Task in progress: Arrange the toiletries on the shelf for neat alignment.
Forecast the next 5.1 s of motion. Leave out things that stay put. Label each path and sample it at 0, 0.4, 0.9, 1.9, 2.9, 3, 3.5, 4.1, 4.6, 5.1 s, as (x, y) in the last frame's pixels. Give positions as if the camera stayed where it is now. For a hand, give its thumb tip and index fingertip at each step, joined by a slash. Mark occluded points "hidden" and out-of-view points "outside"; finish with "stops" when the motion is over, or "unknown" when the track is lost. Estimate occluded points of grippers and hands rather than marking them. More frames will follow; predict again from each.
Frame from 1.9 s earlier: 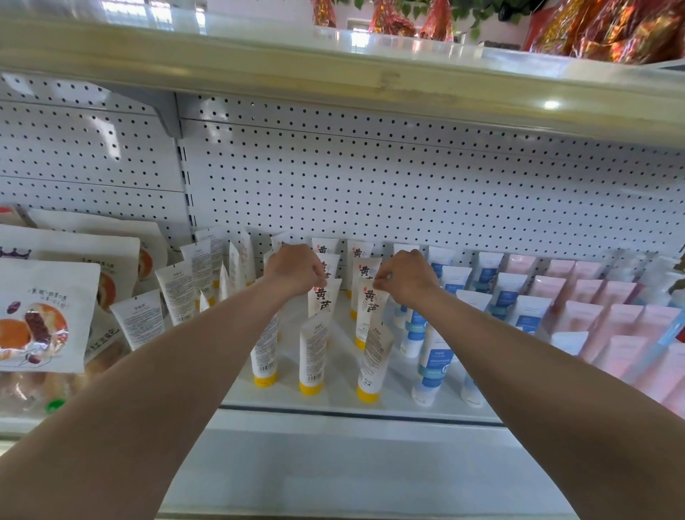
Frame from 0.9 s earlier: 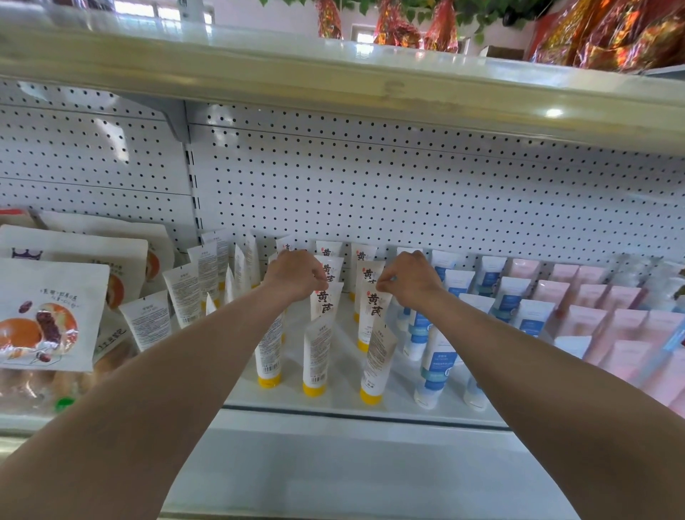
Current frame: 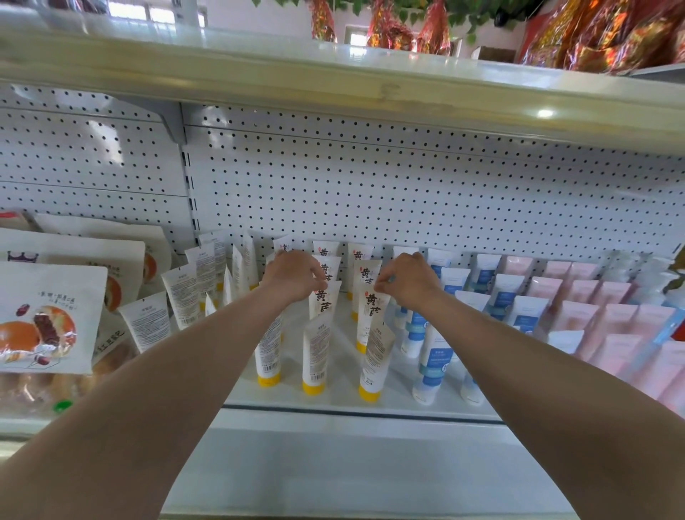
white tube with yellow cap: (315, 355) (315, 355) (315, 355) (333, 353) (322, 349) stops
white tube with yellow cap: (375, 361) (375, 361) (375, 361) (363, 353) (376, 356) (376, 356) (375, 356) (375, 355) (367, 368) (367, 368)
left hand: (326, 283)/(323, 278) (330, 279)/(323, 266) (351, 289)/(347, 305) (326, 313)/(324, 310) (311, 309)/(311, 307) (314, 311)/(312, 310) (327, 323)/(322, 314) (328, 323)/(322, 313) (327, 281)/(322, 275) (329, 276)/(331, 275)
right hand: (375, 283)/(377, 282) (373, 281)/(376, 279) (365, 286)/(370, 311) (375, 323)/(373, 318) (387, 323)/(386, 319) (386, 324)/(385, 320) (385, 326)/(385, 322) (384, 326)/(384, 322) (381, 283)/(382, 278) (379, 285)/(376, 281)

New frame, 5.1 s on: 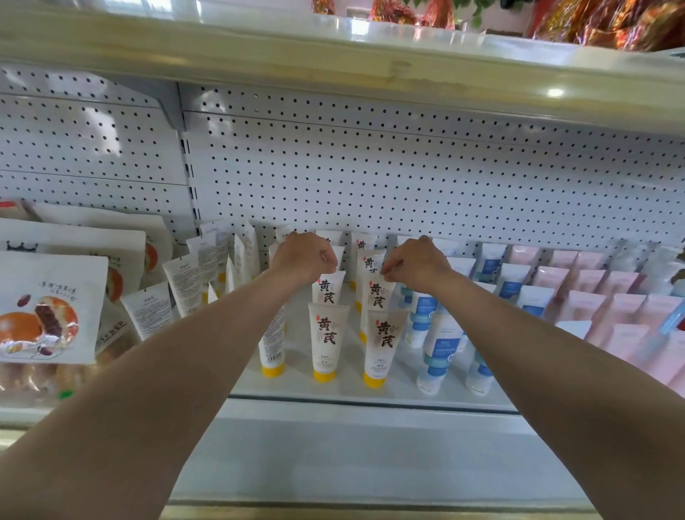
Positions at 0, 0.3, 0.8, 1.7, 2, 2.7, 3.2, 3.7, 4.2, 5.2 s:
white tube with yellow cap: (252, 249) (252, 249) (252, 249) (252, 249) (252, 249) (250, 242) (252, 244) (249, 242) (248, 240) (243, 238)
white tube with yellow cap: (283, 238) (283, 238) (283, 238) (283, 238) (283, 238) (278, 243) (280, 242) (278, 242) (278, 241) (269, 238)
left hand: (332, 266)/(335, 265) (330, 270)/(333, 272) (329, 240)/(320, 244) (265, 207)/(246, 222) (266, 220)/(243, 221) (261, 228)/(241, 219) (255, 228)/(250, 225) (254, 223)/(252, 223) (254, 223)/(250, 223) (252, 212)/(248, 211)
right hand: (383, 275)/(380, 271) (383, 274)/(380, 269) (372, 253)/(376, 252) (288, 221)/(295, 219) (277, 227)/(290, 220) (279, 229)/(286, 224) (283, 230)/(285, 225) (283, 231)/(284, 227) (284, 233)/(285, 228) (283, 219)/(292, 223)

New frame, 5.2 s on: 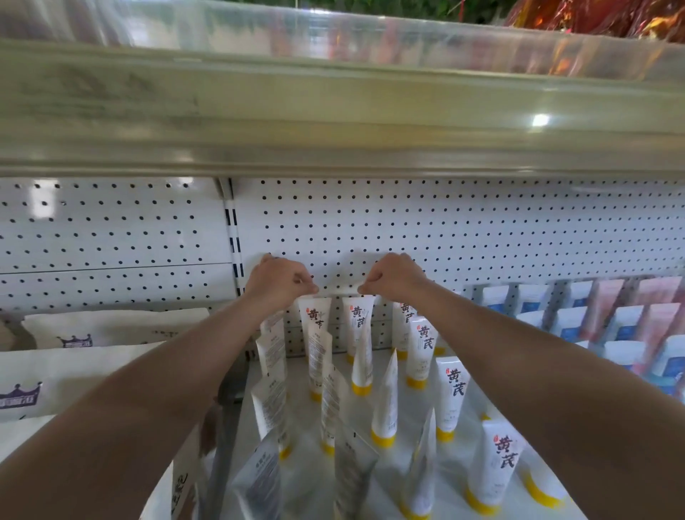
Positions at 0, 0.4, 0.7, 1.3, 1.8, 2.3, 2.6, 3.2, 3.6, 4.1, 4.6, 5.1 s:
left hand: (319, 285)/(311, 284) (292, 282)/(283, 292) (291, 282)/(283, 304) (292, 278)/(281, 317) (286, 297)/(278, 314) (274, 301)/(277, 302) (275, 300)/(277, 305) (272, 304)/(273, 309) (276, 304)/(277, 307) (279, 304)/(279, 302) (278, 301)/(277, 298) (275, 300)/(273, 298)
right hand: (356, 289)/(367, 291) (354, 301)/(378, 306) (353, 313)/(380, 318) (351, 320)/(374, 326) (357, 322)/(385, 319) (355, 322)/(376, 314) (361, 321)/(368, 316) (359, 320)/(360, 316) (357, 320)/(359, 314) (354, 322)/(357, 315) (339, 307)/(350, 305) (321, 309)/(335, 306)

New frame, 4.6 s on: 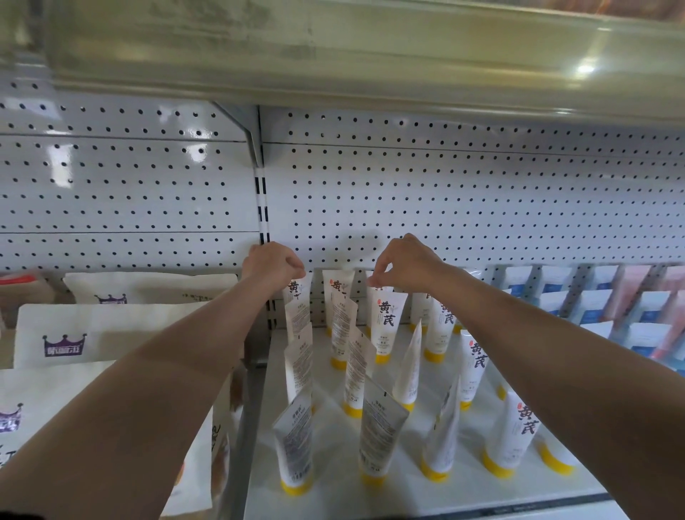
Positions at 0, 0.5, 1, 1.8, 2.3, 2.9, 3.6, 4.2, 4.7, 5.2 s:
left hand: (303, 271)/(302, 268) (300, 270)/(298, 268) (303, 267)/(299, 265) (311, 292)/(314, 285) (305, 297)/(308, 284) (322, 290)/(297, 291) (316, 306)/(305, 298) (309, 303)/(297, 301) stops
right hand: (365, 278)/(375, 277) (348, 278)/(361, 276) (347, 291)/(350, 284) (355, 310)/(333, 282) (346, 311)/(344, 281) (340, 307)/(351, 295) (342, 306)/(349, 299) (340, 302)/(344, 296) stops

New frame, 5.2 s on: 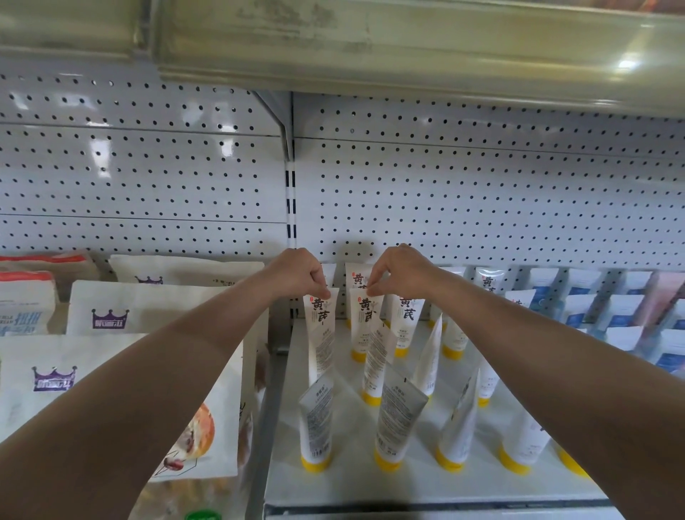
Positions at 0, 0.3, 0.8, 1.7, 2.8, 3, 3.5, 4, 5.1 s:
white tube with yellow cap: (320, 351) (320, 351) (320, 351) (324, 347) (320, 345) (320, 346) (320, 348) (320, 349) (331, 365)
left hand: (331, 296)/(322, 292) (332, 296)/(323, 290) (350, 292)/(344, 282) (344, 311)/(339, 318) (323, 324)/(314, 323) (322, 323)/(315, 322) (321, 325)/(315, 323) (327, 331)/(319, 325) (345, 340)/(327, 332)
right hand: (364, 293)/(367, 287) (364, 290)/(368, 285) (372, 297)/(369, 286) (391, 333)/(371, 313) (372, 329)/(378, 322) (368, 328)/(376, 320) (370, 324)/(375, 318) (371, 325)/(375, 319) (410, 315)/(434, 319)

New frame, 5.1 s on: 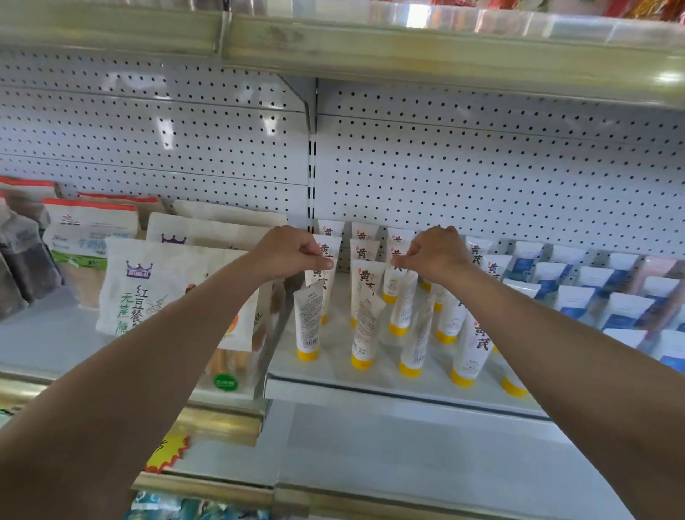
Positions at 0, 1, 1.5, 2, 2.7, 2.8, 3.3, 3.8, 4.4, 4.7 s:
white tube with yellow cap: (308, 319) (305, 322) (303, 328) (303, 328) (303, 328) (302, 328) (303, 329) (314, 348) stops
left hand: (333, 264)/(321, 259) (310, 279)/(326, 278) (304, 289)/(314, 287) (305, 287)/(305, 287) (306, 285)/(307, 285) (306, 285)/(307, 287) (315, 288)/(306, 287) (373, 272)/(330, 284) (397, 292)/(356, 290) (383, 297)/(361, 286)
right hand: (389, 257)/(410, 265) (405, 268)/(426, 261) (415, 266)/(423, 264) (421, 264)/(419, 261) (422, 263)/(421, 259) (421, 263)/(421, 259) (414, 262)/(422, 262) (410, 264)/(442, 263) (409, 296)/(446, 285) (414, 301)/(437, 291)

